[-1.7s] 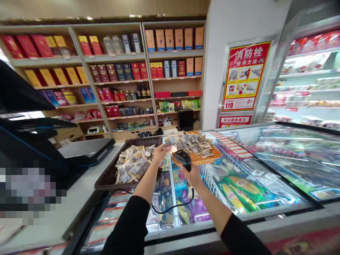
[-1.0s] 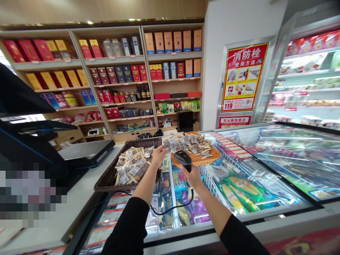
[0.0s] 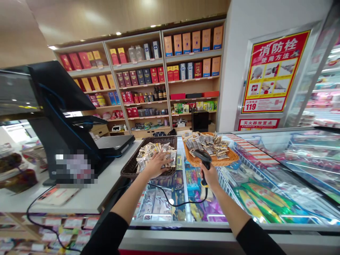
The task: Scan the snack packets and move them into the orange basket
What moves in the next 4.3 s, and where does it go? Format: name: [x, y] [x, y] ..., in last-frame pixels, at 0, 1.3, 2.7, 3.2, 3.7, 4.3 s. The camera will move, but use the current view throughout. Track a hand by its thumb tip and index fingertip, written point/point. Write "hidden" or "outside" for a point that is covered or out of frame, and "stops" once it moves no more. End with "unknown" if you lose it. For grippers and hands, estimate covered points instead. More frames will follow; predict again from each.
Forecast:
black corded barcode scanner: [203, 158] [234, 155] [240, 156] [239, 155] [212, 153] [200, 160]
left hand: [168, 169]/[173, 161] [220, 155]/[220, 153] unknown
right hand: [200, 162]/[202, 167] [228, 157]/[229, 164] [234, 156]/[233, 162] [234, 156]/[234, 162] [208, 159]/[208, 164] [198, 167]/[198, 170]

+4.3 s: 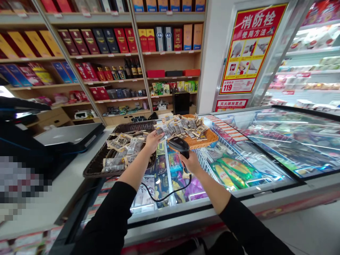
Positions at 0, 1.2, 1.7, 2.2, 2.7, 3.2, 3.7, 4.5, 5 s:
black corded barcode scanner: [181, 147] [185, 145] [211, 139] [213, 136] [192, 138] [181, 143] [189, 143] [213, 137] [216, 136]
clear snack packet with tan ends: [163, 130] [145, 140] hidden hidden hidden hidden hidden hidden hidden
clear snack packet with tan ends: hidden hidden hidden hidden [165, 130] [166, 132] [148, 126] hidden hidden
left hand: [165, 133]/[163, 129] [148, 137]/[148, 135] [200, 133]/[200, 131] unknown
right hand: [178, 154]/[179, 157] [183, 149]/[184, 154] [207, 141]/[208, 147] [209, 139]/[209, 144] [188, 143]/[188, 149] [177, 148]/[177, 157] [184, 147]/[184, 152] [209, 138]/[209, 144] [212, 136]/[211, 142]

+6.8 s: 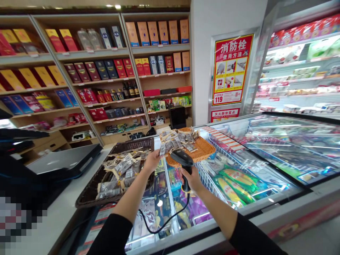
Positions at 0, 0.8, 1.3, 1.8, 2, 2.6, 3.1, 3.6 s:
black corded barcode scanner: [184, 160] [183, 161] [185, 159] [198, 153] [208, 150] [212, 147] [192, 154] [178, 160]
clear snack packet with tan ends: [163, 149] [164, 149] [161, 147] [148, 152] hidden hidden hidden hidden
left hand: [165, 156]/[167, 151] [163, 157]/[166, 152] [159, 154]/[160, 146] [151, 155]/[154, 151] [172, 150]/[174, 147] unknown
right hand: [180, 168]/[181, 175] [179, 169]/[181, 177] [182, 165]/[184, 175] [194, 157]/[195, 163] [203, 152]/[204, 157] [207, 148]/[208, 154] [188, 159]/[189, 166] [174, 167]/[176, 175]

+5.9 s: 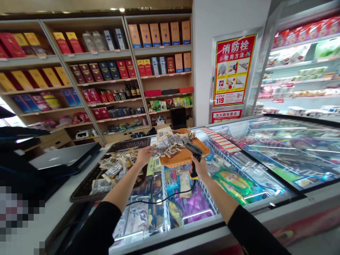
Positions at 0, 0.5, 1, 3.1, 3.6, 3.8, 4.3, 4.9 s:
black corded barcode scanner: [195, 152] [168, 167] [172, 165] [168, 164] [176, 161] [182, 158] [195, 152] [195, 152]
clear snack packet with tan ends: hidden hidden hidden [155, 149] [136, 152] [140, 154] hidden hidden
right hand: [190, 156]/[192, 163] [165, 174]/[168, 178] [169, 171]/[172, 177] [166, 172]/[168, 174] [172, 167]/[175, 171] [178, 162]/[181, 168] [191, 156]/[192, 161] [192, 156]/[193, 161]

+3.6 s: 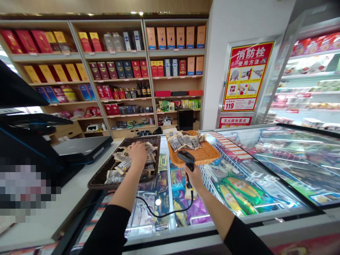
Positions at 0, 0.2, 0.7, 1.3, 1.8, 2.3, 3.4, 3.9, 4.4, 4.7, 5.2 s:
black corded barcode scanner: [188, 159] [193, 158] [206, 153] [206, 153] [179, 161] [180, 163] [205, 155] [204, 154] [205, 154] [187, 155] [175, 164]
clear snack packet with tan ends: hidden hidden [175, 141] [176, 139] [159, 147] [165, 149] hidden hidden hidden hidden hidden
clear snack packet with tan ends: hidden hidden hidden hidden hidden hidden hidden [173, 139] [165, 143] [160, 146] [159, 149]
left hand: [146, 149]/[147, 146] [147, 150]/[147, 149] [177, 146]/[169, 139] [177, 138]/[174, 136] [163, 147]/[162, 145] [164, 148]/[163, 145] [163, 145]/[166, 141] [175, 144]/[169, 137] unknown
right hand: [183, 165]/[185, 170] [189, 160]/[191, 167] [202, 156]/[202, 162] [203, 156]/[204, 162] [177, 168]/[179, 172] [178, 171]/[180, 175] [200, 158]/[201, 163] [200, 156]/[201, 162] [200, 158]/[200, 163] [183, 162]/[184, 165] [172, 171]/[175, 175]

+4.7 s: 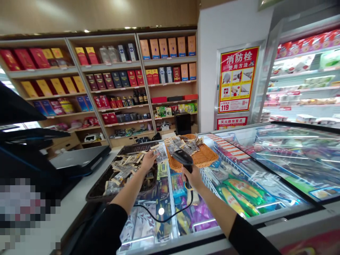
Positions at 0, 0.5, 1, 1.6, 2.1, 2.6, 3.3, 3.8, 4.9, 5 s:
black corded barcode scanner: [184, 159] [174, 169] [176, 168] [199, 158] [206, 155] [206, 155] [177, 171] [178, 171] [211, 157] [209, 157]
clear snack packet with tan ends: hidden hidden hidden hidden [184, 147] [185, 147] [160, 155] [161, 155] hidden hidden
left hand: [161, 153]/[159, 153] [159, 154]/[157, 155] [153, 150]/[151, 146] [157, 153]/[160, 149] [186, 148]/[180, 145] [186, 145]/[184, 145] [159, 152]/[158, 152] [160, 152]/[159, 151] [174, 147]/[177, 145] [180, 150]/[182, 147]
right hand: [182, 167]/[182, 170] [171, 177]/[174, 181] [174, 175]/[176, 178] [195, 162]/[197, 167] [202, 157]/[203, 163] [202, 157]/[203, 162] [175, 180]/[177, 181] [175, 179]/[178, 184] [206, 159]/[208, 164] [206, 159]/[208, 165]

